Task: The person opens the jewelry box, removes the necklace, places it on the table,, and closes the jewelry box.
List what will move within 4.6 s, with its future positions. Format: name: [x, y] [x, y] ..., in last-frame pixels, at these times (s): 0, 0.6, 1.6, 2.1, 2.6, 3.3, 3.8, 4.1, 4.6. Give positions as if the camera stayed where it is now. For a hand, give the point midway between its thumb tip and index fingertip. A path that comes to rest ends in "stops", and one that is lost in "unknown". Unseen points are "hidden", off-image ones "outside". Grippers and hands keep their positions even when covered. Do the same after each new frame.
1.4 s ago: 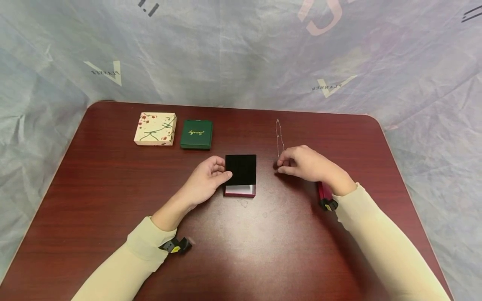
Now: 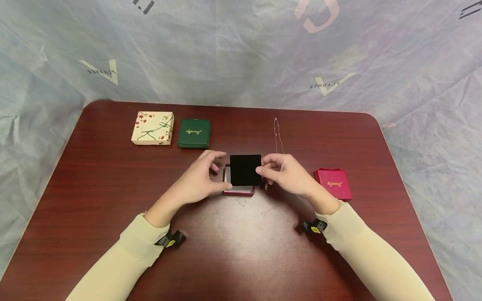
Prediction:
plain black foam insert: [246, 170] [247, 173] [240, 177] [237, 177] [237, 178] [238, 177] [239, 178] [235, 178] [235, 178]
left hand: [229, 170] [229, 178] stops
right hand: [258, 170] [261, 174] [255, 179] [250, 180] [251, 178] [247, 181] [248, 180] [256, 178] [302, 175]

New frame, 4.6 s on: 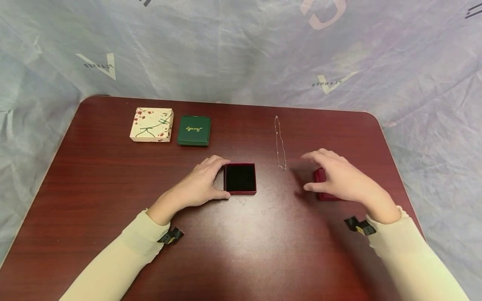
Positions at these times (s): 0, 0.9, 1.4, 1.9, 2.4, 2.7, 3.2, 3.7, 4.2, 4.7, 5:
red jewelry box lid: [324, 184] [331, 183] [328, 184] [304, 174] [263, 170] [249, 173] [241, 176] stops
right hand: [304, 174] [330, 185] [326, 186] [302, 175] [261, 170] [248, 174] [239, 178] [239, 179] [248, 178] [252, 180] [252, 180]

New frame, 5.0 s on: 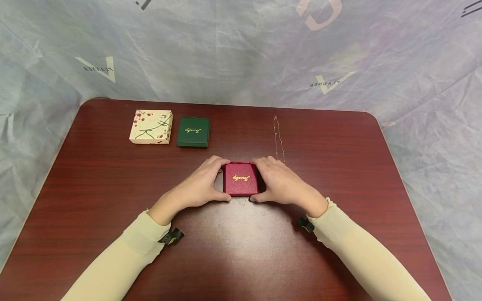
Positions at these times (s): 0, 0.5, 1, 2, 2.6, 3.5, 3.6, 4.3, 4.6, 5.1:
red jewelry box base: [241, 195] [241, 195] [241, 195] [251, 160] [247, 146] stops
red jewelry box lid: [241, 178] [241, 178] [242, 179] [252, 146] [248, 132] stops
left hand: [231, 180] [231, 181] [231, 181] [226, 173] [225, 174] [223, 174] [223, 174] [215, 165] [203, 149] [194, 133]
right hand: [251, 181] [251, 181] [251, 181] [262, 148] [257, 134] [254, 133] [254, 133] [261, 135] [268, 147] [266, 176]

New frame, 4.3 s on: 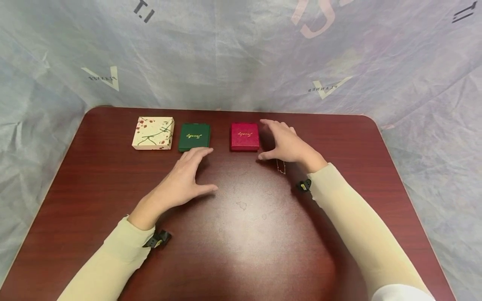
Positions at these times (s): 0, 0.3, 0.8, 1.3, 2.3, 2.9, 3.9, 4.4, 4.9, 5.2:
green jewelry box lid: [194, 136] [194, 136] [194, 136] [198, 137] [201, 140] [213, 157] [240, 184] [243, 185] stops
green jewelry box base: [187, 149] [187, 149] [187, 149] [199, 151] [204, 155] [215, 172] [241, 201] stops
left hand: [215, 169] [204, 154] [195, 138] [194, 138] [198, 141] [209, 158] [236, 186] [240, 187] [241, 187] [238, 184]
right hand: [261, 139] [267, 150] [265, 179] [263, 192] [263, 189] [263, 184] [252, 187] stops

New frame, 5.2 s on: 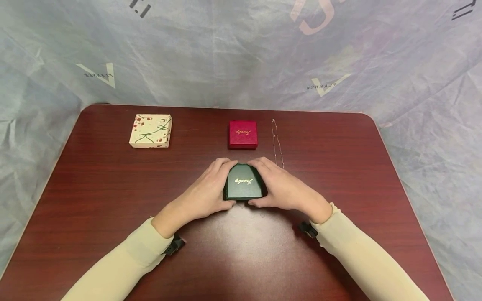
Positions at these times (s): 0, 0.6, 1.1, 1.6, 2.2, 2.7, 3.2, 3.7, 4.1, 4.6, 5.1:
green jewelry box lid: [244, 181] [242, 180] [240, 180] [238, 178] [238, 177] [237, 177] [237, 176] [242, 175] [251, 174] [285, 180] [314, 188]
green jewelry box base: [242, 198] [241, 198] [241, 197] [225, 183] [225, 182] [224, 181] [223, 179] [227, 178] [233, 176] [239, 176] [239, 176]
right hand: [248, 184] [248, 182] [248, 182] [247, 181] [247, 180] [246, 179] [247, 178] [250, 176] [260, 173] [296, 180] [322, 189]

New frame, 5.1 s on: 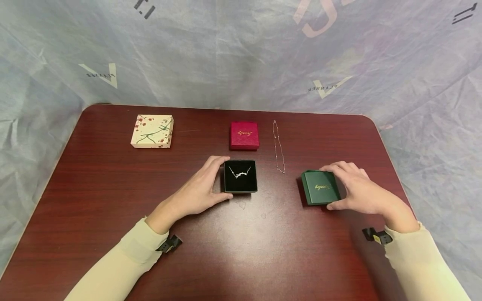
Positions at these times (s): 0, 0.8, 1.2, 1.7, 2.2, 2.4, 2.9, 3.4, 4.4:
green jewelry box lid: [321, 187] [328, 192] [333, 193] stops
green jewelry box base: [241, 176] [241, 176] [241, 177] [242, 177] [242, 178] [242, 182] [241, 188] stops
left hand: [231, 177] [231, 177] [232, 177] [232, 177] [233, 178] [233, 182] [233, 189] [233, 192] [233, 193]
right hand: [324, 190] [332, 196] [328, 194] [304, 176] [270, 174] [269, 174] [264, 179] [254, 183] [255, 182]

